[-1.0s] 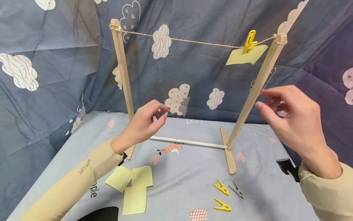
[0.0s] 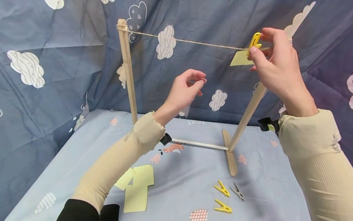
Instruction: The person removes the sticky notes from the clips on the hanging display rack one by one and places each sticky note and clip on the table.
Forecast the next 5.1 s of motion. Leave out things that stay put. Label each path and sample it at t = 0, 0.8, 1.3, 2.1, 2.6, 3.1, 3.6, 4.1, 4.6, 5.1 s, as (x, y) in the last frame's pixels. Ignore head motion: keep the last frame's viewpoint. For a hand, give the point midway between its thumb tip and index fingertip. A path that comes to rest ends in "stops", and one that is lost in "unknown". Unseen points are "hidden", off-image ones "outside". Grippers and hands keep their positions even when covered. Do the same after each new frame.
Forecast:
yellow sticky note: (244, 58) (244, 58) (238, 65) (236, 68) (236, 69) (231, 70) (229, 71) (229, 73) (228, 74) (225, 78)
yellow clothespin: (254, 44) (251, 48) (249, 50) (250, 52) (250, 52) (250, 48) (254, 42) (259, 39) (261, 41) (262, 48)
left hand: (210, 79) (228, 71) (237, 70) (236, 72) (234, 73) (230, 75) (228, 76) (226, 78) (223, 79) (221, 80)
right hand: (262, 39) (260, 40) (258, 45) (257, 49) (258, 47) (260, 42) (265, 35) (271, 31) (274, 32) (275, 41)

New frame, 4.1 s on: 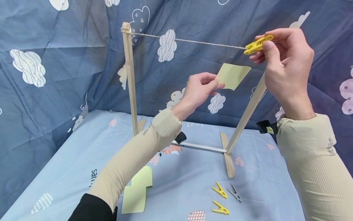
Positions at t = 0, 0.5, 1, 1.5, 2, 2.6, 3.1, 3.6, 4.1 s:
yellow sticky note: (233, 76) (230, 77) (227, 80) (207, 92) (180, 102) (160, 112) (155, 124) (150, 140) (147, 147)
yellow clothespin: (258, 45) (260, 47) (261, 54) (262, 67) (262, 81) (269, 94) (270, 112) (244, 143) (217, 173)
left hand: (226, 81) (223, 82) (221, 83) (201, 92) (175, 102) (156, 112) (152, 123) (148, 137) (146, 144)
right hand: (270, 38) (273, 39) (273, 47) (275, 63) (273, 78) (278, 92) (280, 110) (248, 144) (220, 177)

